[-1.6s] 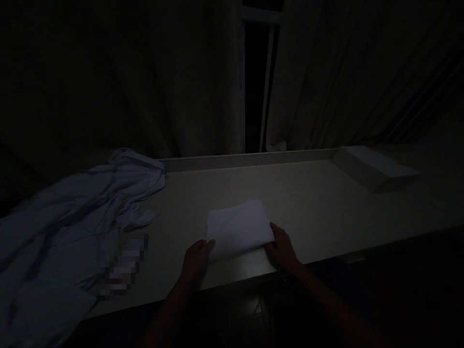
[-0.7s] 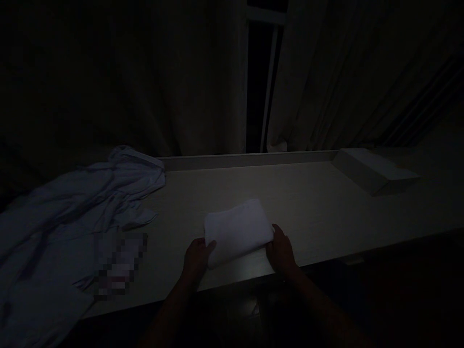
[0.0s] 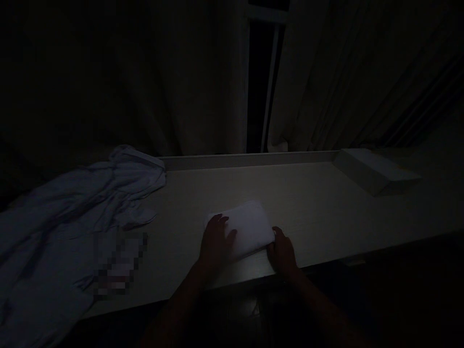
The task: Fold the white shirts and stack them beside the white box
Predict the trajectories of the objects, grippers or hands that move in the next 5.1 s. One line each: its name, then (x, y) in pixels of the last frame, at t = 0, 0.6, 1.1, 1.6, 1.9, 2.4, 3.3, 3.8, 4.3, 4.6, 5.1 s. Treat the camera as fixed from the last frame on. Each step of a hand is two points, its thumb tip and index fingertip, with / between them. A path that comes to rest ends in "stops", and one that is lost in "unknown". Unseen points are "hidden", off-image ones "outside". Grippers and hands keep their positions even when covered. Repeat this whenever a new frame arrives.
left hand: (232, 232)/(225, 219) (241, 241)/(230, 225) (242, 241)/(230, 225) unknown
right hand: (274, 243)/(271, 230) (276, 243)/(274, 230) (239, 229)/(247, 212) (242, 220)/(253, 206) (243, 217)/(254, 204) (249, 220)/(253, 205) (243, 217)/(254, 204) (240, 222)/(250, 206) (235, 229)/(244, 212) (234, 224)/(243, 208) (243, 220)/(247, 207)

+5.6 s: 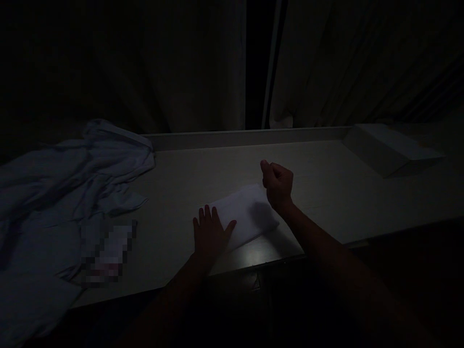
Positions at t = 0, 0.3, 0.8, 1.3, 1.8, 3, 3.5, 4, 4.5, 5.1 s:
right hand: (262, 170)/(268, 186) (264, 192)/(269, 205) (280, 227)/(279, 213) (279, 225)/(277, 218) (279, 223)/(282, 224) (237, 201)/(248, 187) (235, 201)/(237, 188) (235, 201)/(237, 188) (233, 194)/(242, 179) (254, 211)/(258, 195)

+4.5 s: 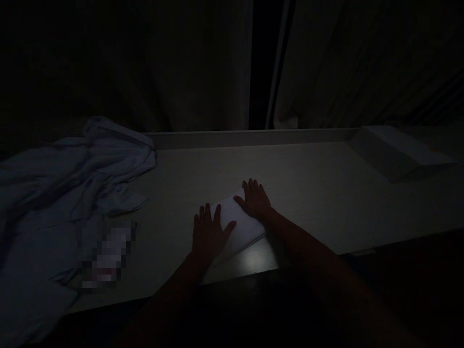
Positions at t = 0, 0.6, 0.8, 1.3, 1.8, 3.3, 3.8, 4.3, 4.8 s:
folded white shirt: (233, 222) (239, 221) (242, 222) (249, 234) (252, 233) (253, 232) (258, 233) (256, 233) (250, 234)
left hand: (234, 223)/(219, 206) (234, 223)/(219, 206) (231, 234)/(218, 214) (225, 269)/(218, 244) (216, 260)/(216, 262) (240, 238)/(228, 221) (243, 238)/(235, 217) unknown
right hand: (235, 196)/(244, 181) (257, 215)/(261, 198) (262, 220)/(268, 202) (250, 247)/(256, 220) (239, 255)/(243, 229) (292, 240)/(293, 222) (303, 260)/(306, 240) (302, 251)/(302, 238) (268, 246)/(271, 224)

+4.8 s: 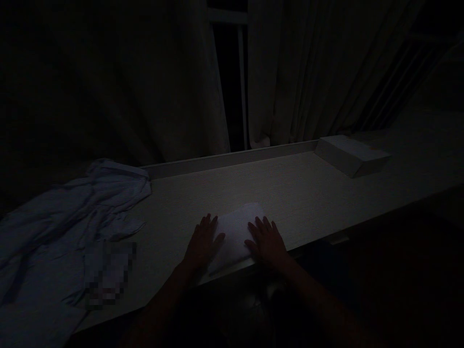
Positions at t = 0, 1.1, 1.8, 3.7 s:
folded white shirt: (235, 236) (228, 240) (265, 212) (308, 176)
left hand: (220, 237)/(215, 220) (232, 260)/(223, 238) (213, 256)/(204, 240) (212, 257)/(208, 246)
right hand: (249, 242)/(250, 225) (232, 234)/(236, 217) (263, 226)/(262, 214) (295, 192)/(298, 182)

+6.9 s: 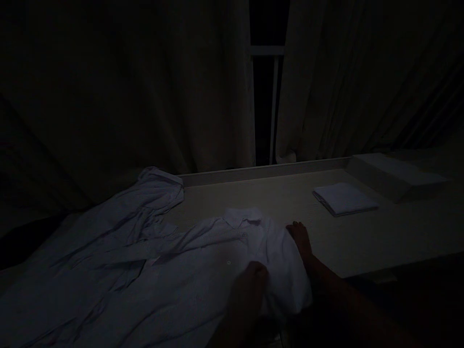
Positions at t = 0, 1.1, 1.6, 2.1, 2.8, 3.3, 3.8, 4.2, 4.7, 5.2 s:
white collared shirt: (199, 285) hidden (274, 272) (264, 263) (257, 273) (258, 279) (260, 265) (259, 259) (259, 260) (257, 263)

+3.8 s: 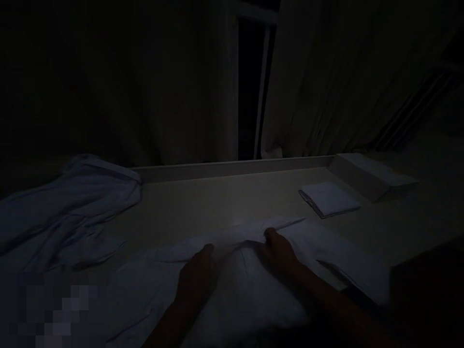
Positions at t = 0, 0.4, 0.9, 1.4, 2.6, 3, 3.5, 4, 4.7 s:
white collared shirt: (243, 290) (243, 287) (242, 280) (239, 286) (240, 289) (239, 285) (238, 284) (239, 284) (242, 287)
left hand: (220, 257)/(214, 250) (211, 236)/(205, 234) (216, 250)/(210, 235) (206, 251)/(198, 237) (204, 245)/(200, 235) (209, 240)/(206, 238) (199, 240)/(198, 240) (195, 236)/(193, 236) (199, 245)/(201, 240)
right hand: (263, 246)/(265, 239) (260, 231)/(258, 223) (261, 231)/(259, 220) (264, 223)/(264, 220) (261, 235)/(259, 235) (265, 230)/(264, 232) (270, 225)/(264, 218) (274, 224)/(274, 228) (276, 225)/(270, 220)

